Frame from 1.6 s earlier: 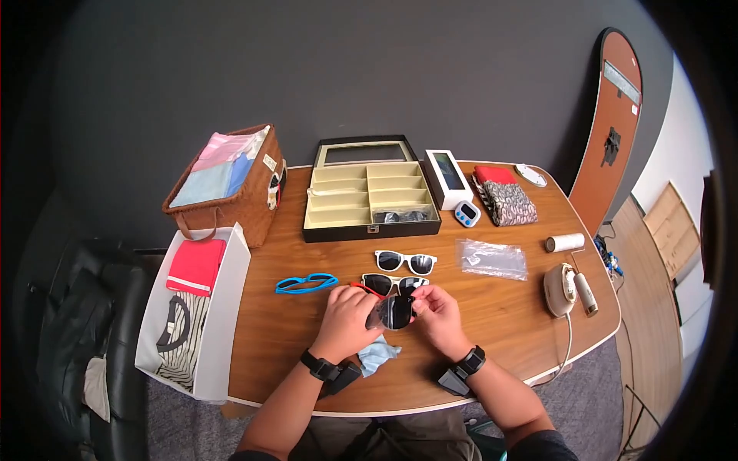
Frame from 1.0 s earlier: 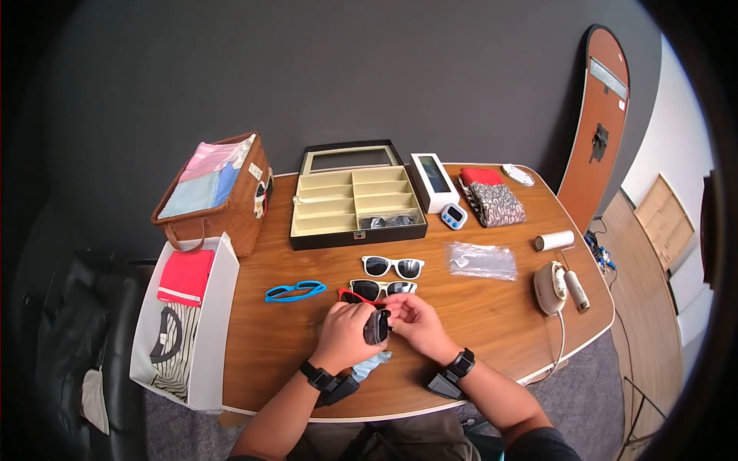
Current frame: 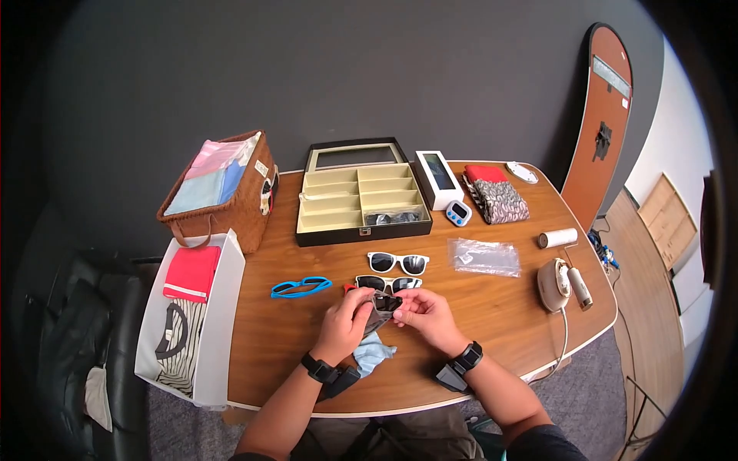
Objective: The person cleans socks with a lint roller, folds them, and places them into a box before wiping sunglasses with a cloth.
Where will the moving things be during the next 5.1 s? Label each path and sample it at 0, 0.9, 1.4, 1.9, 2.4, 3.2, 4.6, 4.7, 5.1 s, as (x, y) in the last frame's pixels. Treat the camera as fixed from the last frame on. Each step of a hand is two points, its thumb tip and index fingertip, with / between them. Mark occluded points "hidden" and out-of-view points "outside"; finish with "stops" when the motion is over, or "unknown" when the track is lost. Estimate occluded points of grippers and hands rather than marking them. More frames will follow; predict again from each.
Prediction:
black sunglasses in clear plastic sleeve: (381, 311) (391, 331) (365, 349) (381, 359) (397, 319) (335, 210) (323, 226) (330, 223) (330, 223)
left hand: (366, 303)/(370, 296) (382, 341)/(383, 335) (338, 345)/(342, 343) (330, 353)/(340, 339) (351, 319)/(362, 307) (321, 288)/(332, 289) (322, 287)/(333, 289) (324, 287)/(333, 289) (332, 296)/(331, 289)
right hand: (396, 315)/(392, 295) (400, 352)/(402, 332) (410, 375)/(420, 314) (396, 356)/(389, 351) (456, 325)/(439, 329) (339, 207)/(338, 203) (314, 233)/(326, 222) (322, 236)/(332, 221) (450, 279)/(441, 268)

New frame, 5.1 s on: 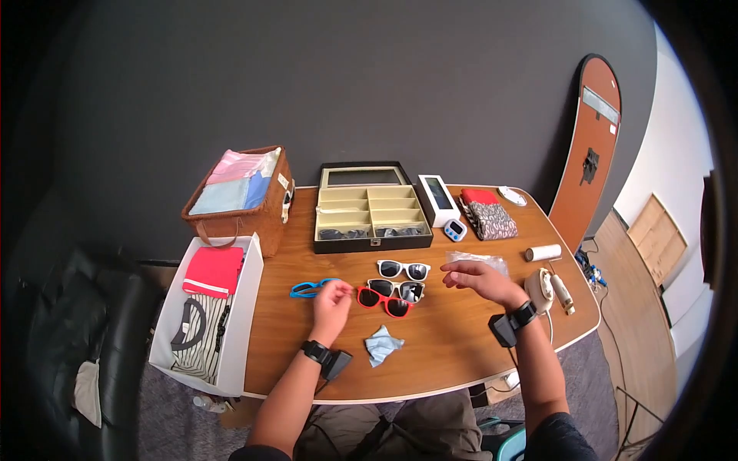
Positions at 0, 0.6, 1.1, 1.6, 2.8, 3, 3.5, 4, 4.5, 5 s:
red-framed sunglasses: (383, 302) (388, 302) (380, 309) (368, 296) (380, 309) (381, 309) (379, 310) (376, 304) (379, 311) (374, 342)
light blue cleaning cloth: (382, 345) (382, 345) (385, 344) (419, 304) (425, 309) (444, 306) (436, 302) (446, 314) (451, 319) (366, 317)
left hand: (348, 295)/(347, 289) (367, 310)/(368, 291) (372, 310)/(368, 304) (361, 301)/(361, 304) (378, 312)/(383, 310) (379, 312)/(384, 310) (375, 311)/(377, 300) (374, 308)/(380, 306) (377, 306)/(383, 309) (382, 309)/(391, 300)
right hand: (451, 277)/(443, 270) (426, 298)/(436, 310) (402, 342)/(407, 338) (437, 294)/(435, 294) (441, 289)/(442, 291) (461, 277)/(457, 282) (454, 285)/(448, 283) (451, 285)/(451, 300) (445, 290)/(444, 304) (383, 318)/(375, 294)

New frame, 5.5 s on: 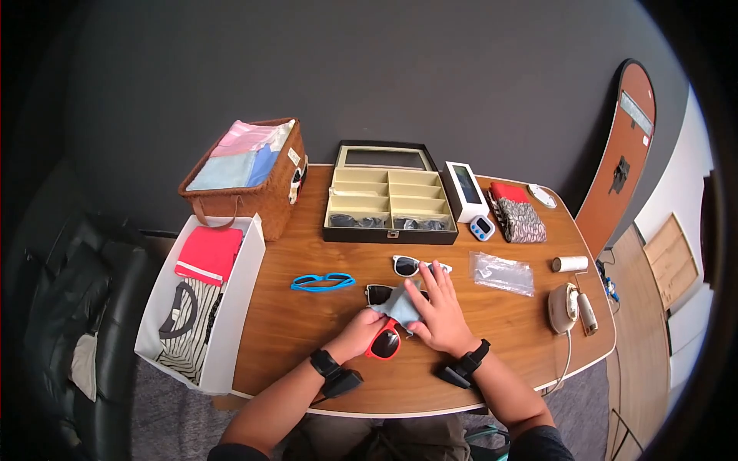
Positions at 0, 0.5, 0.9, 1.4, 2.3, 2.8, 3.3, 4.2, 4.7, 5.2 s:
red-framed sunglasses: (389, 334) (383, 339) (385, 336) (391, 328) (384, 317) (381, 312) (378, 300) (389, 329) (391, 332) (373, 297)
light blue cleaning cloth: (399, 305) (390, 303) (394, 303) (399, 294) (374, 309) (372, 308) (363, 330) (394, 288) (399, 297) (382, 334)
left hand: (390, 316)/(400, 318) (387, 315)/(396, 306) (385, 314)/(395, 314) (392, 316)/(402, 316) (380, 305)/(388, 303) (371, 299)/(384, 294) (376, 305)/(385, 297) (384, 310)/(395, 307) (390, 310)/(395, 307) (365, 289)/(371, 280)
right hand: (403, 322)/(406, 280) (386, 358)/(376, 316) (392, 345)/(387, 303) (400, 326)/(401, 284) (382, 358)/(374, 318) (382, 358)/(373, 318) (376, 379)/(361, 338) (397, 330)/(393, 291) (397, 329)/(399, 297) (380, 371)/(372, 344)

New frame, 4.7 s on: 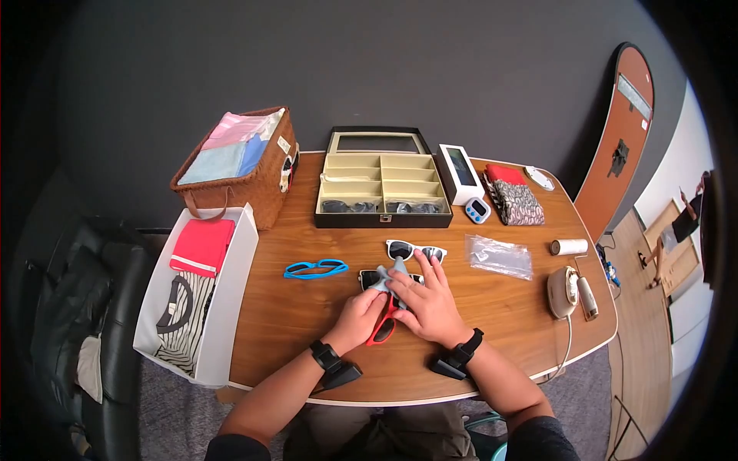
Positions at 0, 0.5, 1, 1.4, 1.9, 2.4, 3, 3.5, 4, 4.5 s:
red-framed sunglasses: (385, 318) (366, 283) (370, 280) (388, 310) (390, 310) (380, 298) (379, 298) (371, 293) (351, 282) (340, 276)
light blue cleaning cloth: (391, 282) (374, 320) (373, 315) (396, 268) (406, 267) (398, 286) (392, 305) (387, 303) (369, 314) (370, 322)
left hand: (383, 295)/(389, 293) (357, 275)/(363, 265) (361, 279)/(368, 269) (380, 292)/(389, 281) (388, 298)/(396, 282) (373, 285)/(381, 274) (377, 288)/(386, 277) (372, 286)/(379, 274) (350, 273)/(355, 265) (335, 267)/(340, 257)
right hand: (390, 314)/(391, 282) (373, 359)/(364, 330) (377, 347)/(368, 317) (395, 312)/(401, 268) (413, 310)/(412, 267) (396, 332)/(399, 285) (400, 324)/(382, 305) (409, 314)/(380, 302) (390, 341)/(373, 303) (385, 346)/(370, 316)

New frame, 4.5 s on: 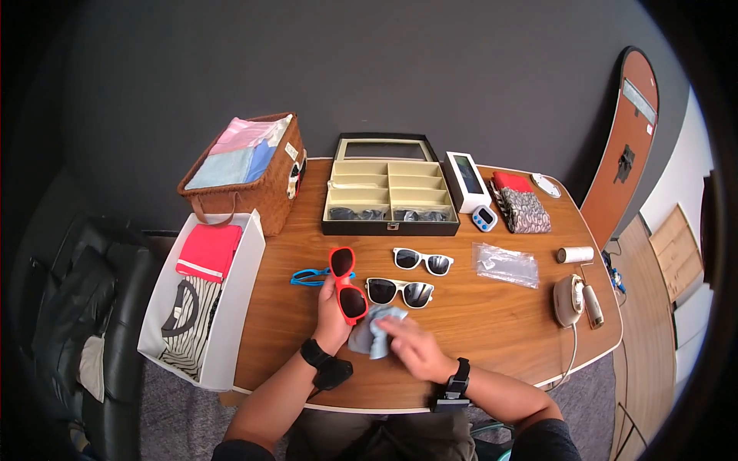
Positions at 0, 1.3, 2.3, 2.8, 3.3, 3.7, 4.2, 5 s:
red-framed sunglasses: (347, 284) (387, 315) (404, 281) (383, 287) (390, 290) (380, 283) (373, 282) (380, 288)
light blue cleaning cloth: (376, 330) (416, 298) (409, 296) (393, 317) (386, 322) (396, 312) (419, 305) (476, 258)
left hand: (342, 275)/(347, 264) (379, 294)/(369, 302) (369, 291)/(361, 296) (374, 291)/(389, 292) (379, 295)/(396, 292) (373, 289)/(388, 283) (367, 286)/(382, 280) (371, 292)/(390, 287)
right hand: (390, 354)/(377, 324) (419, 299)/(427, 288) (421, 304)/(425, 299) (402, 327)/(407, 316) (391, 335)/(392, 328) (405, 321)/(405, 317) (430, 307)/(432, 305) (488, 260)/(487, 260)

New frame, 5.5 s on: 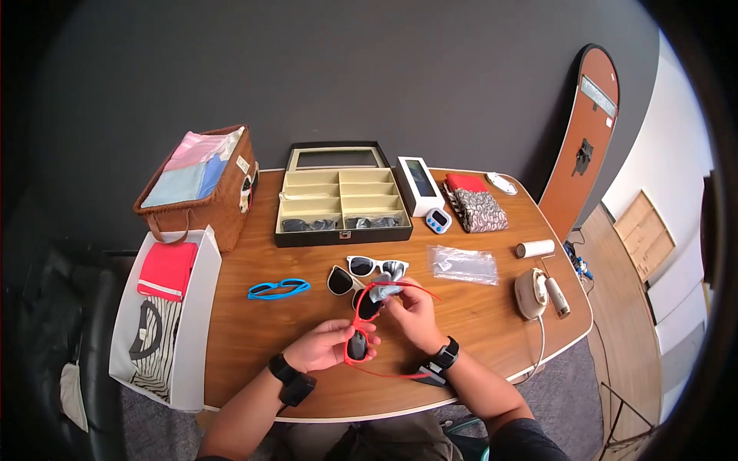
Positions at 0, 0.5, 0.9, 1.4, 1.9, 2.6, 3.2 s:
red-framed sunglasses: (362, 324) (366, 333) (356, 322) (356, 325) (343, 312) (336, 304) (347, 315)
light blue cleaning cloth: (386, 288) (386, 297) (382, 301) (386, 303) (394, 310) (377, 297) (378, 307)
left hand: (348, 326)/(372, 326) (360, 334)/(377, 340) (351, 313)/(359, 331) (354, 317)/(361, 337) (336, 302)/(346, 320) (323, 295)/(345, 307) (338, 304)/(357, 319)
right hand: (381, 303)/(382, 291) (378, 304)/(386, 301) (383, 310)/(391, 306) (383, 308)/(393, 309) (389, 311)/(401, 314) (379, 305)/(384, 297) (389, 309)/(382, 301)

